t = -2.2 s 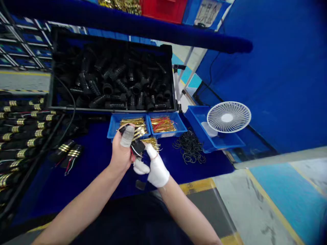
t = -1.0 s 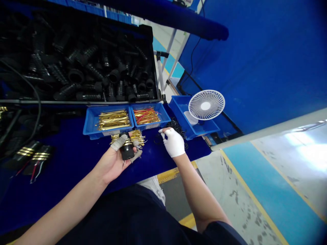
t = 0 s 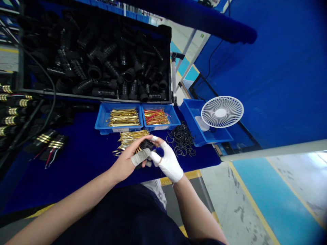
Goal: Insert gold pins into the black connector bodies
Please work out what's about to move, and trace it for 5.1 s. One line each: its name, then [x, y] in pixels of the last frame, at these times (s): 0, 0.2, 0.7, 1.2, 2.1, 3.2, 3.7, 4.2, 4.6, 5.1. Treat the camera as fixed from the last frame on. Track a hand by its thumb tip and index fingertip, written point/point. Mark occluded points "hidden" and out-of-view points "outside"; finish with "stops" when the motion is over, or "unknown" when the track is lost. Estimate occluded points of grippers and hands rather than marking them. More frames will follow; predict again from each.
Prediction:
black connector body: [145, 148] [148, 151] [143, 152] [143, 146] [142, 152] [142, 161] [136, 159] [116, 156] [56, 134] [67, 144]
black rubber ring: hidden hidden [164, 143] [150, 148] hidden hidden hidden hidden hidden hidden
black rubber ring: hidden hidden hidden hidden [168, 141] [145, 153] hidden hidden hidden hidden
left hand: [150, 152]/[152, 137] [148, 153]/[146, 134] [144, 144]/[150, 149] [150, 152]/[145, 135] [143, 146]/[148, 150] [141, 146]/[151, 148] [133, 143]/[149, 151] [117, 158]/[115, 149] [75, 139]/[66, 126] [54, 111]/[56, 106]
right hand: [148, 152]/[149, 141] [142, 160]/[143, 143] [167, 147]/[162, 142] [154, 153]/[149, 148] [170, 145]/[166, 140] [138, 165]/[138, 151] unknown

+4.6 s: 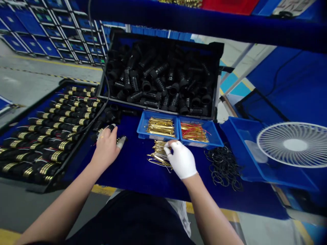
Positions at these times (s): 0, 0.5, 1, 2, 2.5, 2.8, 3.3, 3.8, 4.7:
black connector body: [110, 131] [115, 141] stops
black connector body: hidden [113, 116] [150, 154] [151, 158] [164, 170] [172, 177] [171, 184] [163, 175] [147, 169]
gold pin with white wire: hidden [204, 149] [161, 156] [164, 159] [176, 193] [176, 177] [150, 197] [148, 192] [149, 162]
left hand: [122, 139]/[118, 127] [118, 115]/[118, 111] [149, 139]/[158, 147] [157, 147]/[157, 149] unknown
right hand: [167, 147]/[166, 147] [216, 150]/[215, 151] [163, 156]/[163, 161] [186, 165]/[182, 163] [171, 184]/[173, 179] [178, 176]/[181, 179] [177, 178]/[178, 182] [218, 183]/[198, 194] [159, 128]/[157, 126]

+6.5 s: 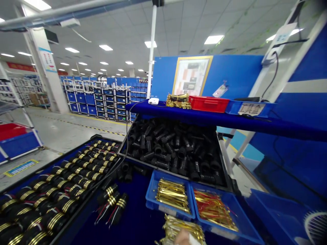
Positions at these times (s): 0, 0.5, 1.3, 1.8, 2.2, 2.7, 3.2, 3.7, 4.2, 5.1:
black connector body: hidden hidden outside outside outside outside [162, 226] [167, 231] [166, 234] outside
gold pin with black wire: hidden hidden outside outside outside outside [179, 223] [181, 220] [184, 216] outside
gold pin with red wire: hidden hidden hidden hidden [218, 206] [231, 195] [216, 225] [181, 240] [182, 228] outside

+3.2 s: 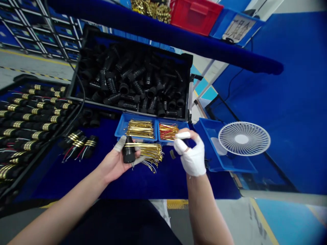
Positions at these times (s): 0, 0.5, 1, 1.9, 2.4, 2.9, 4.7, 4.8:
black connector body: [129, 150] [131, 151] [130, 154] [141, 161] [145, 167] [135, 167] [140, 147] [142, 143]
gold pin with black wire: [143, 145] [145, 143] [147, 140] [160, 167] [128, 190] [116, 193] hidden hidden
gold pin with red wire: [171, 140] [143, 154] [145, 147] [158, 155] [128, 181] [122, 184] [161, 140] [152, 135]
left hand: [127, 139]/[135, 141] [140, 150]/[140, 143] [132, 145]/[138, 143] [143, 161]/[144, 150] [143, 160]/[144, 157] [143, 166]/[141, 160] [149, 143]/[143, 134] [148, 137]/[145, 134]
right hand: [174, 139]/[178, 137] [139, 159]/[143, 161] [157, 148]/[155, 145] [148, 154]/[150, 158] [151, 157]/[153, 161] [181, 164]/[173, 178] [152, 151]/[137, 162] unknown

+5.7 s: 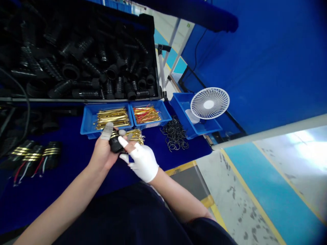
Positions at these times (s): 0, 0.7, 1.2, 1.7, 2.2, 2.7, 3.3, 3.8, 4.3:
black connector body: [115, 141] [127, 145] [131, 140] [130, 142] [131, 142] [139, 152] [135, 151] [132, 147] [133, 144]
black rubber ring: hidden [172, 124] [146, 140] [140, 143] [139, 146] hidden hidden hidden hidden
black rubber ring: hidden hidden hidden hidden hidden hidden [167, 137] [160, 132] [137, 145]
left hand: [113, 124]/[117, 130] [130, 137]/[134, 135] [139, 145]/[134, 130] [139, 146]/[133, 130] [138, 148]/[133, 131] [138, 152]/[139, 137] [134, 143]/[143, 144] [136, 143]/[137, 140] [141, 150]/[135, 132]
right hand: [125, 153]/[122, 138] [177, 124]/[175, 123] [154, 140]/[156, 136] [147, 147]/[144, 146] [146, 149]/[141, 149] [132, 165]/[132, 147] [171, 140]/[168, 137] [166, 130]/[166, 130] [143, 150]/[137, 148]

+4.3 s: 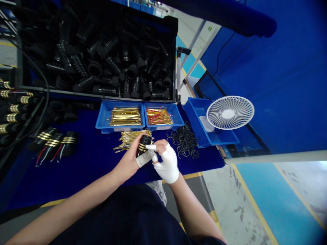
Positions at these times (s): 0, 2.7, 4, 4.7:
black connector body: [144, 145] [106, 150] [67, 150] [67, 150]
left hand: [152, 152]/[147, 133] [110, 150]/[104, 141] [1, 129]/outside [103, 159]/[102, 148]
right hand: [153, 152]/[148, 149] [163, 147]/[157, 144] [148, 145]/[144, 141] [132, 149]/[124, 142]

